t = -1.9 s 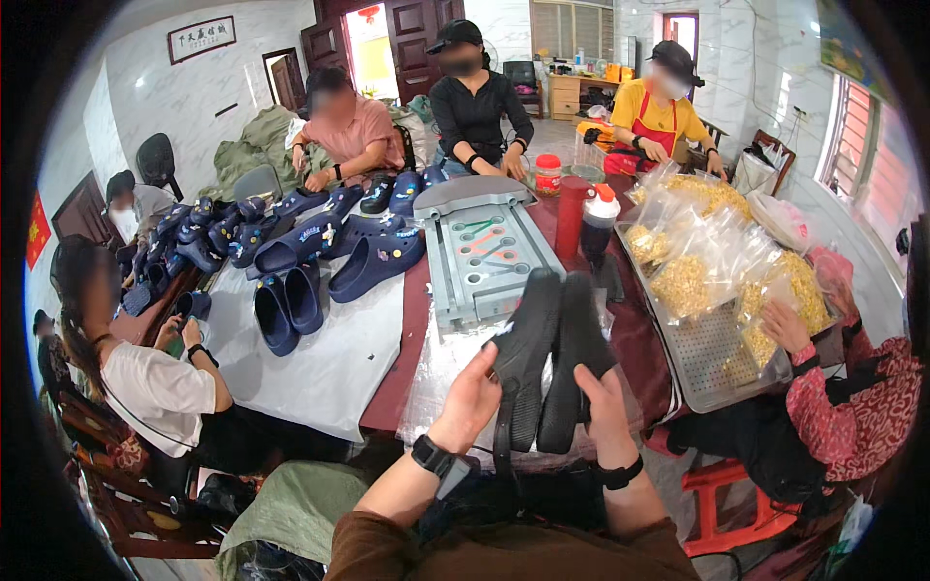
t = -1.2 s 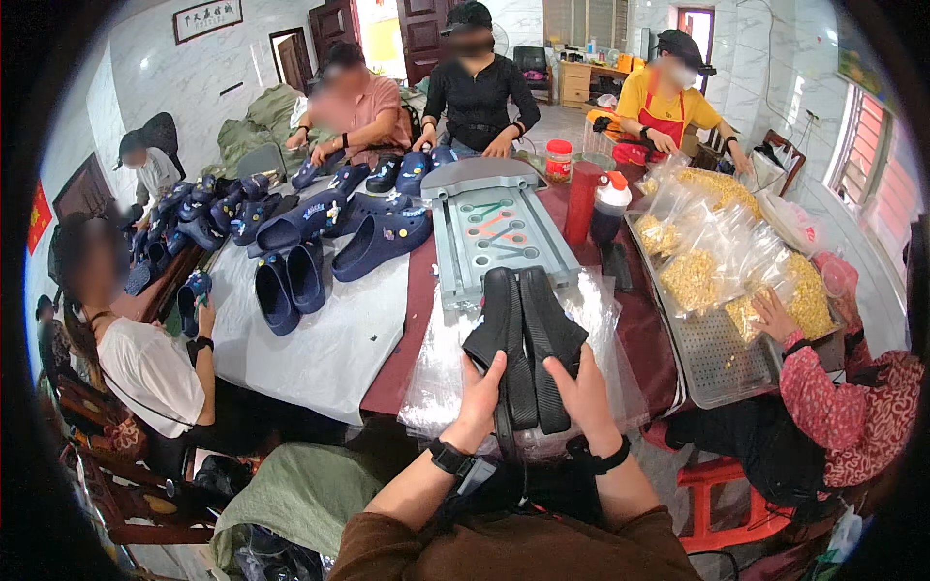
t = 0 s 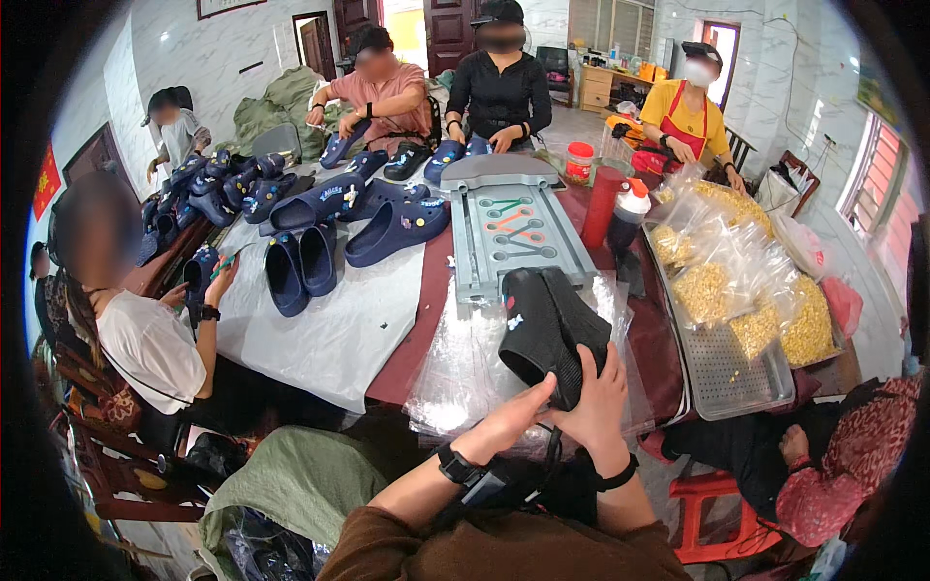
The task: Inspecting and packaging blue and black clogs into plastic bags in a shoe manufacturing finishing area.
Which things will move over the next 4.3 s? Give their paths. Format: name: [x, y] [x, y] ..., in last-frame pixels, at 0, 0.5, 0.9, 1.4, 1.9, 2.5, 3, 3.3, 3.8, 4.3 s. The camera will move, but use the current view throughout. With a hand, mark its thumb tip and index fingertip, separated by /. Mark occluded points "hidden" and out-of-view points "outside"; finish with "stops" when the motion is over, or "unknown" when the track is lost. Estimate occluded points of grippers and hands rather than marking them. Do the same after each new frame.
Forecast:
pair of black clogs: [552, 334] [561, 330] [653, 326] [658, 340] [649, 345] [630, 352] [606, 369] stops
navy clog with charms: [199, 276] [199, 276] [199, 276] [199, 276] [199, 276] [199, 276] [368, 388] [346, 393] [364, 293] [373, 291]
left hand: [550, 374]/[568, 381] [550, 400]/[552, 393] [494, 359]/[459, 319] [515, 421]/[490, 379] [514, 391]/[489, 352] [561, 465]/[571, 455] [446, 369]/[403, 325] [404, 397]/[402, 338] [407, 320]/[420, 269] [524, 428]/[523, 366]
right hand: [545, 409]/[586, 347] [565, 397]/[600, 344] [658, 404]/[688, 355] [662, 421]/[685, 372] [653, 422]/[674, 372] [649, 445]/[670, 383] [636, 437]/[651, 384] [627, 438]/[645, 382] stops

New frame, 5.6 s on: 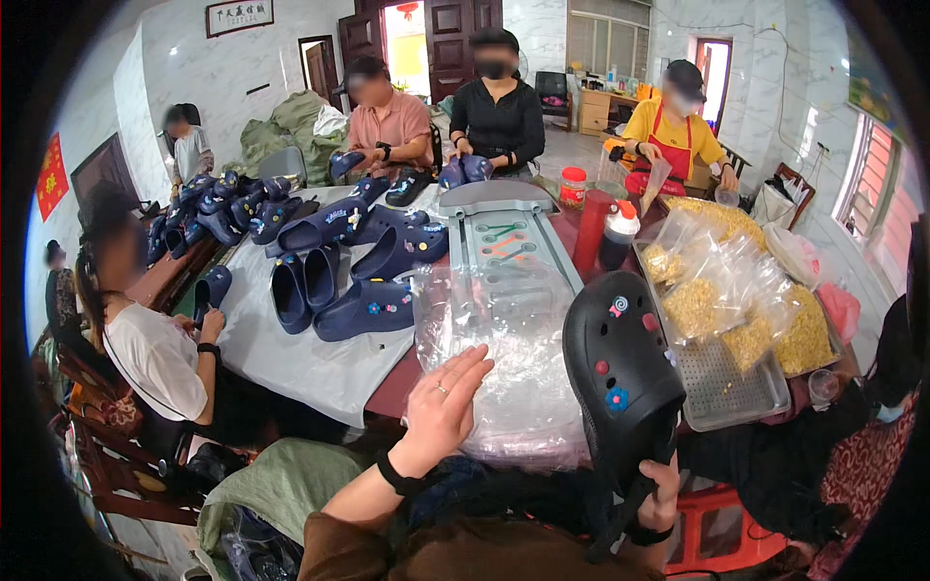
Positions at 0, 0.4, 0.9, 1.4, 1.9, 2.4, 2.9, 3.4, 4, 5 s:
pair of black clogs: [622, 381] [572, 401] [563, 408] [552, 415] [560, 389] [534, 373] [523, 355] [518, 356] [494, 356] [491, 354]
clear plastic bag: [494, 337] [513, 306] [496, 312] [454, 316] [460, 310] [479, 325] [501, 328] [503, 345] [493, 357] [492, 358]
left hand: [466, 383]/[485, 364] [495, 378]/[498, 357] [482, 367]/[487, 345] [503, 378]/[507, 350] [521, 396]/[531, 359] [547, 417]/[564, 377] [559, 474]/[587, 439] [466, 387]/[517, 377] [446, 405]/[468, 403] [484, 430]/[449, 370]
right hand: [646, 466]/[651, 410] [639, 476]/[638, 399] [611, 483]/[618, 415] [585, 484]/[594, 421] [583, 458]/[604, 400] [566, 452]/[590, 400] [540, 436]/[593, 385] [527, 436]/[580, 380] [483, 428]/[534, 370] [509, 442]/[534, 386]

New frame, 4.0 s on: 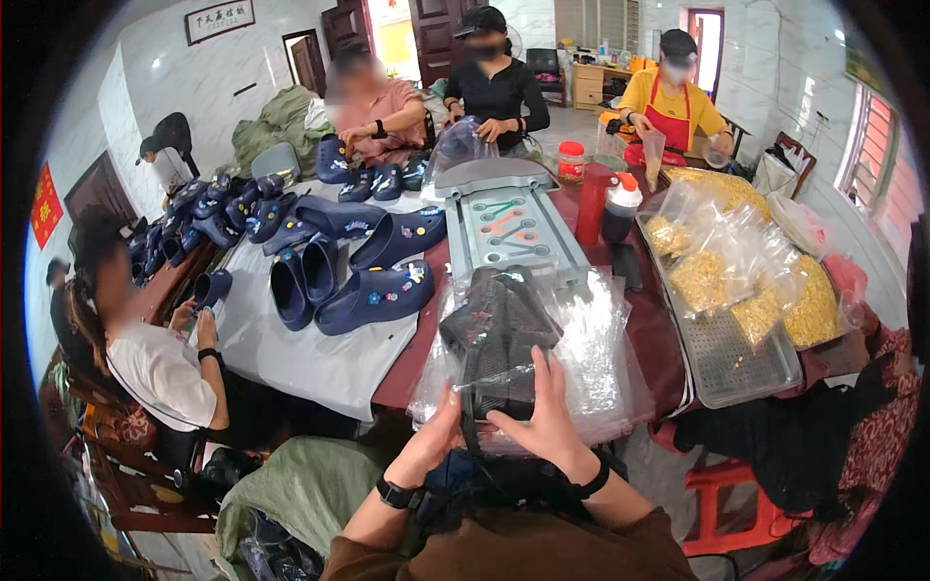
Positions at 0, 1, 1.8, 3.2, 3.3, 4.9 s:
left hand: [452, 394]/[475, 390] [494, 416]/[453, 357] [460, 388]/[456, 354] [461, 401]/[456, 366] [461, 401]/[456, 366] [459, 421]/[452, 383]
right hand: [491, 416]/[540, 352] [519, 428]/[542, 368] [479, 452]/[463, 438] [502, 440]/[486, 435] [502, 440]/[486, 435] [522, 440]/[511, 420]

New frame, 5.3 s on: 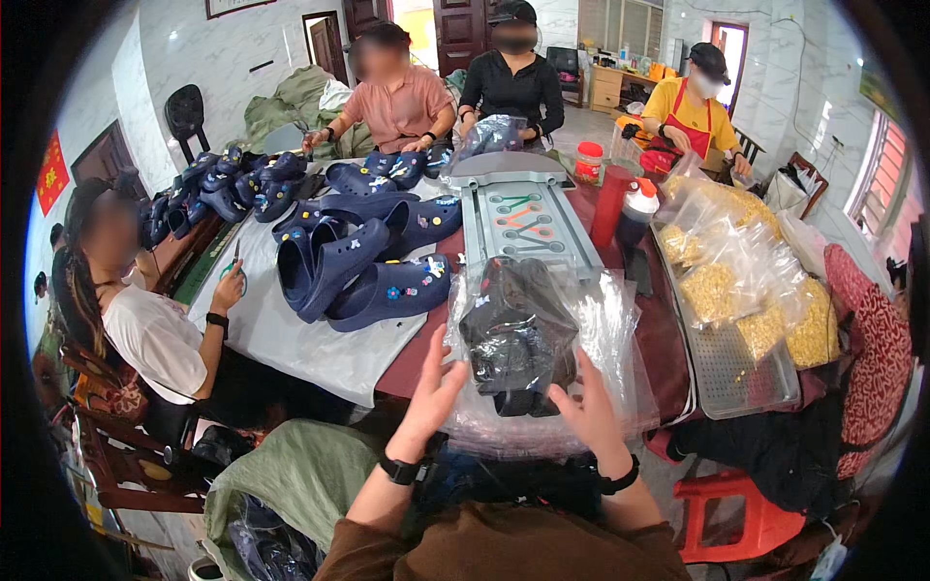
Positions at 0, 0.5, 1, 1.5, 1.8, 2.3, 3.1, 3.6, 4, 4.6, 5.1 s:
pair of black clogs: [517, 334] [512, 336] [508, 341] [498, 335] [450, 353] [182, 507] [284, 535] [302, 520] [282, 517] stops
clear plastic bag: [517, 337] [513, 339] [508, 341] [499, 334] [455, 352] [181, 499] [284, 535] [302, 520] [282, 517] stops
green woven sack: [288, 494] [288, 494] [288, 494] [288, 494] [288, 494] [288, 494] [297, 526] [304, 508] [296, 474] stops
left hand: [466, 366]/[442, 329] [509, 403]/[463, 352] [533, 434]/[462, 355] [527, 418]/[471, 348] [445, 408]/[394, 348] outside/[130, 545] outside/[260, 541] [319, 551]/[275, 499] [311, 545]/[281, 528] [409, 221]/[391, 185] [372, 303]/[355, 281]
right hand: [552, 390]/[583, 350] [536, 424]/[558, 363] [530, 424]/[548, 373] [511, 441]/[533, 370] [479, 473]/[475, 400] [359, 498]/[320, 500] [349, 470]/[331, 473] [353, 509]/[353, 511] [431, 497]/[402, 468] [541, 422]/[542, 394] [548, 423]/[550, 401]

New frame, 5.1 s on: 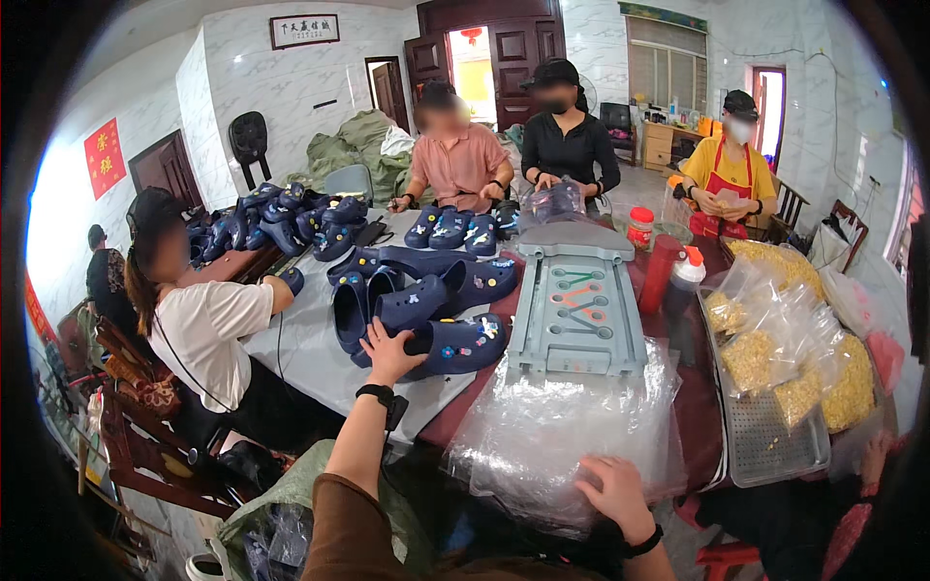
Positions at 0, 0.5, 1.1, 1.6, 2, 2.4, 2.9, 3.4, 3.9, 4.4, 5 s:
navy clog with charms: [443, 346] [468, 377] [481, 358] [605, 421] [611, 424] [617, 418] [626, 427] [635, 415] [685, 381] [716, 393] [719, 389]
navy clog with charms: [407, 309] [419, 357] [411, 334] [546, 410] [544, 418] [545, 423] [581, 429] [589, 421] [660, 422] [689, 428] [689, 428]
clear plastic bag: hidden hidden hidden hidden hidden hidden hidden hidden [559, 444] [567, 442] [585, 443]
left hand: [424, 355]/[408, 332] [459, 393]/[449, 372] [451, 380]/[452, 348] [588, 452]/[589, 406] [562, 490]/[555, 453] [535, 472]/[543, 439] [576, 475]/[581, 446] [587, 472]/[591, 452] [541, 480]/[556, 430] [549, 439]/[558, 427] [516, 403]/[530, 391]
right hand: [580, 485]/[585, 464] [581, 482]/[585, 464] [575, 484]/[585, 461] [630, 450]/[647, 422] [632, 454]/[643, 435] [629, 453]/[630, 443] [633, 471]/[646, 447] [583, 488]/[645, 440] [691, 476]/[704, 439] [711, 492]/[724, 452] [711, 493]/[722, 454]

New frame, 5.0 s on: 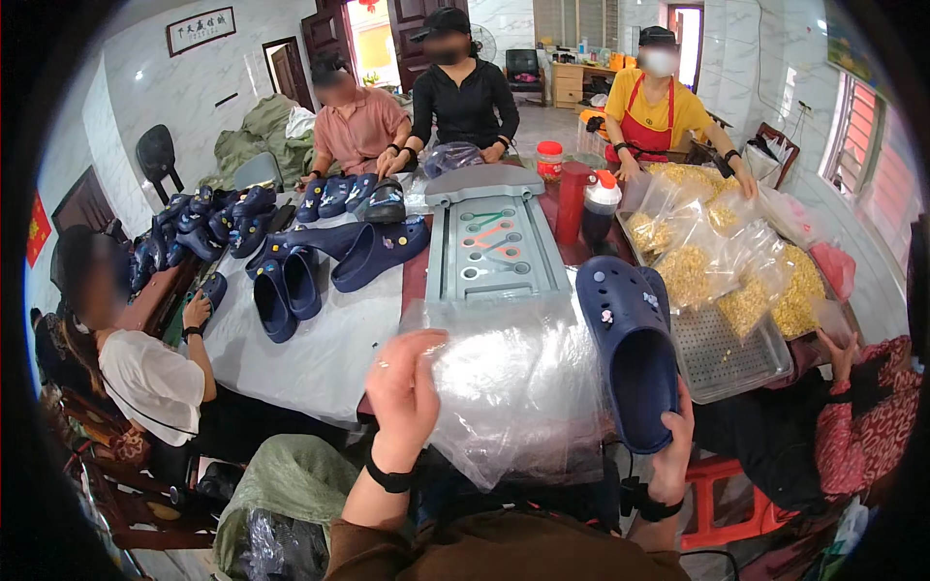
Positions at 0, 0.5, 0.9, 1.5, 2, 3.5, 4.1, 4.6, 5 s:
navy clog with charms: [654, 308] [646, 287] [560, 378] [578, 373] [576, 370] [574, 356] [548, 390] [551, 396] [551, 363]
navy clog with charms: [628, 352] [616, 356] [543, 452] [553, 425] [545, 418] [540, 407] [524, 443] [516, 444] [512, 415]
clear plastic bag: [509, 385] [487, 317] [485, 300] [481, 307] [468, 307] [419, 300] [406, 329] [406, 300] [436, 285]
left hand: [427, 355]/[438, 340] [478, 331]/[481, 325] [477, 316]/[477, 311] [471, 334]/[476, 322] [501, 352]/[481, 318] [455, 366]/[465, 324] [462, 333]/[467, 307] [492, 357]/[501, 338] [513, 372]/[524, 346]
right hand: [668, 416]/[672, 374] [667, 432]/[676, 373] [645, 490]/[630, 419] [619, 467]/[624, 402] [602, 462]/[613, 401] [594, 461]/[613, 397] [585, 485]/[577, 435] [576, 479]/[576, 432] [564, 462]/[576, 417]

